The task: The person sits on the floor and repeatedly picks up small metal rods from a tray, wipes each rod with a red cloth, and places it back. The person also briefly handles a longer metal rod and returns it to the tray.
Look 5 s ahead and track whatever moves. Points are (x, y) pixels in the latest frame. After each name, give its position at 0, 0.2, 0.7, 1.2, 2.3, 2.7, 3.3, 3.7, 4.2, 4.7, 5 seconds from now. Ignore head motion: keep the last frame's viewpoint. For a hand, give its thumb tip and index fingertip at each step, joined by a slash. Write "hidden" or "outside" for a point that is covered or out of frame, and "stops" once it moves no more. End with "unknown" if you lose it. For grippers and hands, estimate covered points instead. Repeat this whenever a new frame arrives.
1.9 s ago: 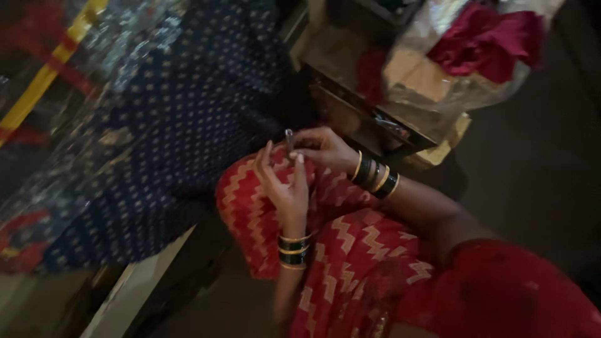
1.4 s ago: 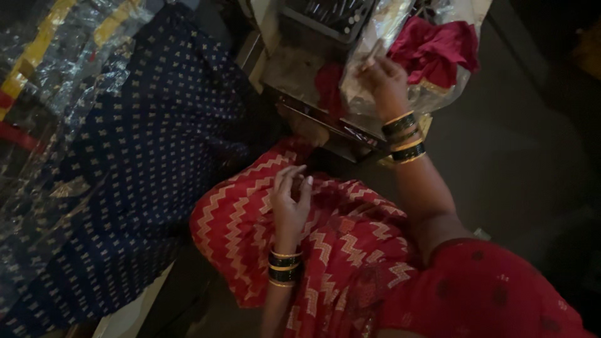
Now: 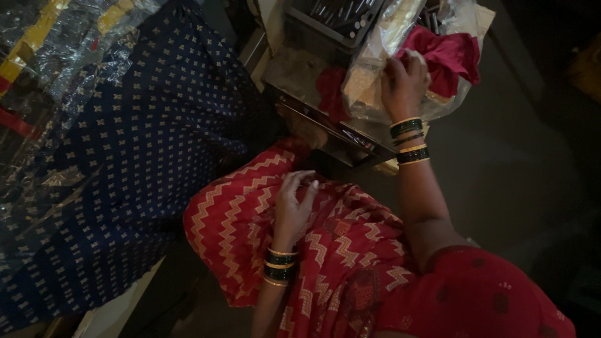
left hand: (316, 182)/(313, 173) (318, 182)/(314, 172) (317, 176)/(316, 167) (313, 175)/(312, 166) (316, 175)/(316, 165) (322, 176)/(324, 168) (332, 174)/(335, 167) stops
right hand: (384, 74)/(391, 59) (383, 79)/(396, 62) (379, 74)/(387, 63) (378, 68)/(386, 57) (375, 61)/(384, 50) (377, 60)/(386, 48) (376, 57)/(387, 46) (375, 53)/(386, 43) stops

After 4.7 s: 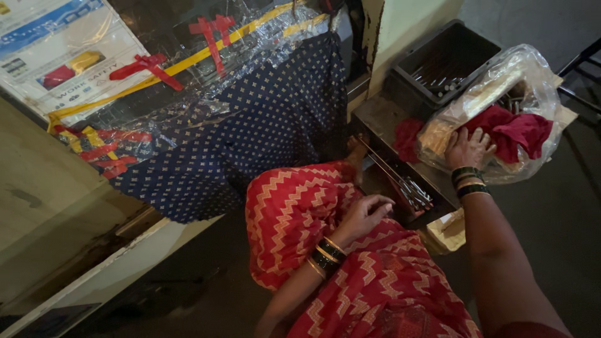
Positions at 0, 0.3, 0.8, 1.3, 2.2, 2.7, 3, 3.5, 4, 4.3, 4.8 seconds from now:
sliding machine door with tape and blue cloth: (222, 73) (222, 73) (222, 73) (222, 73) (210, 74) (203, 78) (190, 93) (168, 103) (146, 104) (141, 103) (206, 72)
left hand: (391, 207)/(394, 203) (390, 208)/(393, 205) (391, 207)/(394, 203) (371, 136)/(367, 125) outside outside outside (270, 6)/(263, 9) outside/(241, 7) outside/(238, 3) outside
right hand: (454, 129)/(465, 123) (453, 127)/(465, 121) (451, 126)/(464, 122) (446, 128)/(456, 126) (447, 131)/(459, 128) (470, 117)/(480, 118) (485, 108)/(495, 107) (515, 92)/(522, 91) (518, 84)/(524, 86) (512, 91)/(518, 89) (513, 94)/(518, 93)

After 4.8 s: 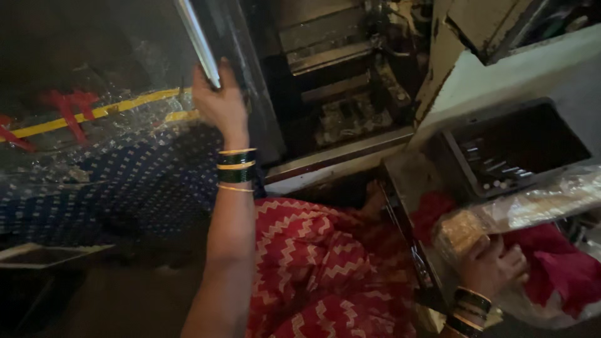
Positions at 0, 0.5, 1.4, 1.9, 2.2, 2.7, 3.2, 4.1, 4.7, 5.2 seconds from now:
large red cloth: (561, 266) (561, 266) (561, 266) (561, 266) (561, 266) (561, 266) (547, 254) (543, 245) (553, 248) (568, 260)
sliding machine door with tape and blue cloth: (83, 144) (192, 113) (260, 89) (260, 90) (260, 90) (261, 88) (272, 87) stops
left hand: (222, 60)/(219, 65) (376, 45)/(343, 15) (461, 27)/outside (461, 29)/outside (461, 29)/outside (464, 26)/outside (450, 25)/outside (487, 6)/outside (496, 13)/outside (485, 31)/outside
right hand: (485, 241)/(496, 241) (535, 218)/(543, 216) (505, 81)/(520, 64) (523, 71)/(533, 57) (524, 69)/(533, 56) (546, 215)/(557, 207) (538, 258)/(548, 258) (529, 249)/(537, 247) (535, 249)/(547, 241) (544, 252)/(559, 247)

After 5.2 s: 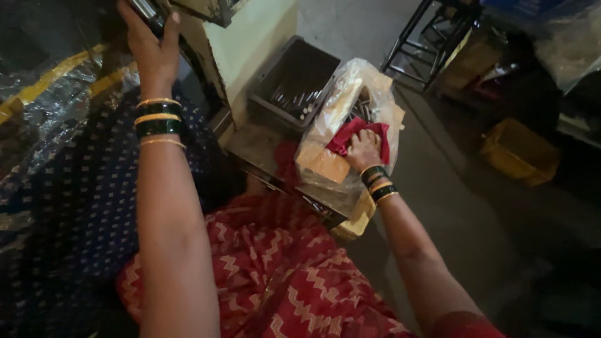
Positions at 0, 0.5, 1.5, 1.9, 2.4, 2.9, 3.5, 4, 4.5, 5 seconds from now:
small dark red rag: (286, 163) (286, 163) (288, 157) (288, 160) (286, 161) (289, 158) (288, 92) (300, 79) (286, 93) (286, 95)
left hand: (180, 7)/outside (246, 169)/(244, 158) (246, 207)/(250, 198) (238, 207)/(243, 198) (231, 206)/(237, 195) (220, 213)/(230, 197) (227, 215)/(235, 202) (230, 211)/(238, 200) stops
right hand: (347, 143)/(351, 134) (349, 145)/(353, 135) (283, 162)/(282, 155) (283, 167)/(287, 166) (283, 169)/(288, 168) (284, 170)/(288, 172) (295, 98)/(294, 88) (293, 79)/(295, 75) (284, 107)/(287, 84) (286, 111)/(287, 86)

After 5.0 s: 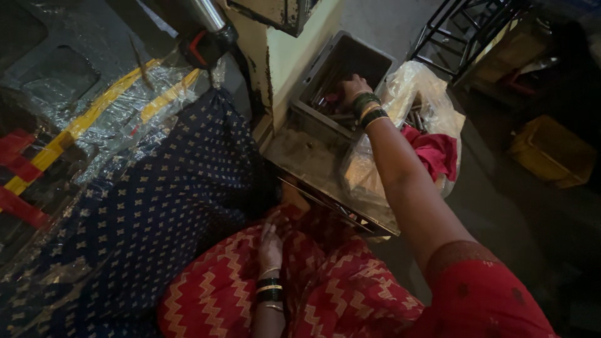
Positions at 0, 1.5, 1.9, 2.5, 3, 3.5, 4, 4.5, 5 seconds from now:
small dark red rag: (333, 98) (328, 93) (352, 76) (343, 74) (306, 150) (306, 149) (313, 157) (313, 164) (311, 169)
left hand: (274, 222)/(280, 210) (270, 227)/(275, 214) (271, 222)/(276, 209) (288, 215)/(294, 210) (299, 205)/(301, 195) (294, 175)/(294, 165) (310, 164)/(306, 150) (309, 168)/(306, 157) (315, 171)/(310, 159)
right hand: (333, 116)/(333, 88) (325, 91)/(326, 87) (336, 71)/(341, 68) (349, 77)/(348, 65) (310, 153)/(303, 143) (319, 150)/(315, 143) (325, 156)/(320, 149) (317, 164)/(315, 154) (312, 173)/(310, 152)

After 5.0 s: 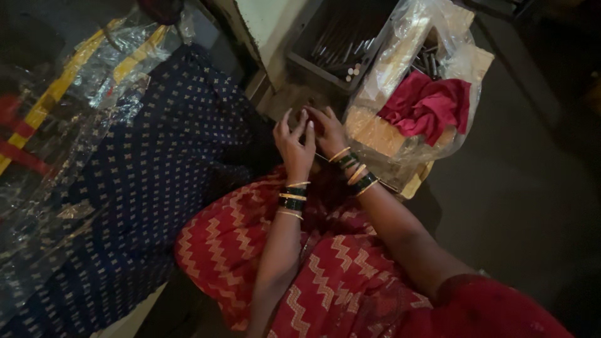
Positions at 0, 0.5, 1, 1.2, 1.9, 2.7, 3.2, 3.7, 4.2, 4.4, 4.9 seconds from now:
small dark red rag: (308, 122) (303, 124) (304, 125) (302, 127) (302, 133) (296, 128) (309, 124) (310, 117) (311, 105) (315, 108) (315, 108)
long metal rod: hidden hidden hidden hidden (297, 143) (287, 145) (295, 138) (270, 130) (272, 132) (288, 134) (296, 161)
left hand: (310, 124)/(306, 112) (308, 141)/(313, 114) (315, 142)/(314, 113) (312, 143)/(309, 114) (292, 140)/(281, 142) (275, 151)/(278, 170) (280, 151)/(286, 159) (263, 148)/(277, 163) (263, 148)/(276, 168) (276, 150)/(287, 170) (283, 156)/(297, 158)
right hand: (310, 126)/(307, 104) (306, 128)/(308, 113) (303, 123)/(304, 116) (299, 124)/(300, 116) (296, 128)/(291, 117) (306, 120)/(303, 115) (312, 114)/(307, 107) (310, 114)/(310, 108) (309, 123)/(312, 119) (305, 125)/(301, 121) (299, 164)/(299, 152)

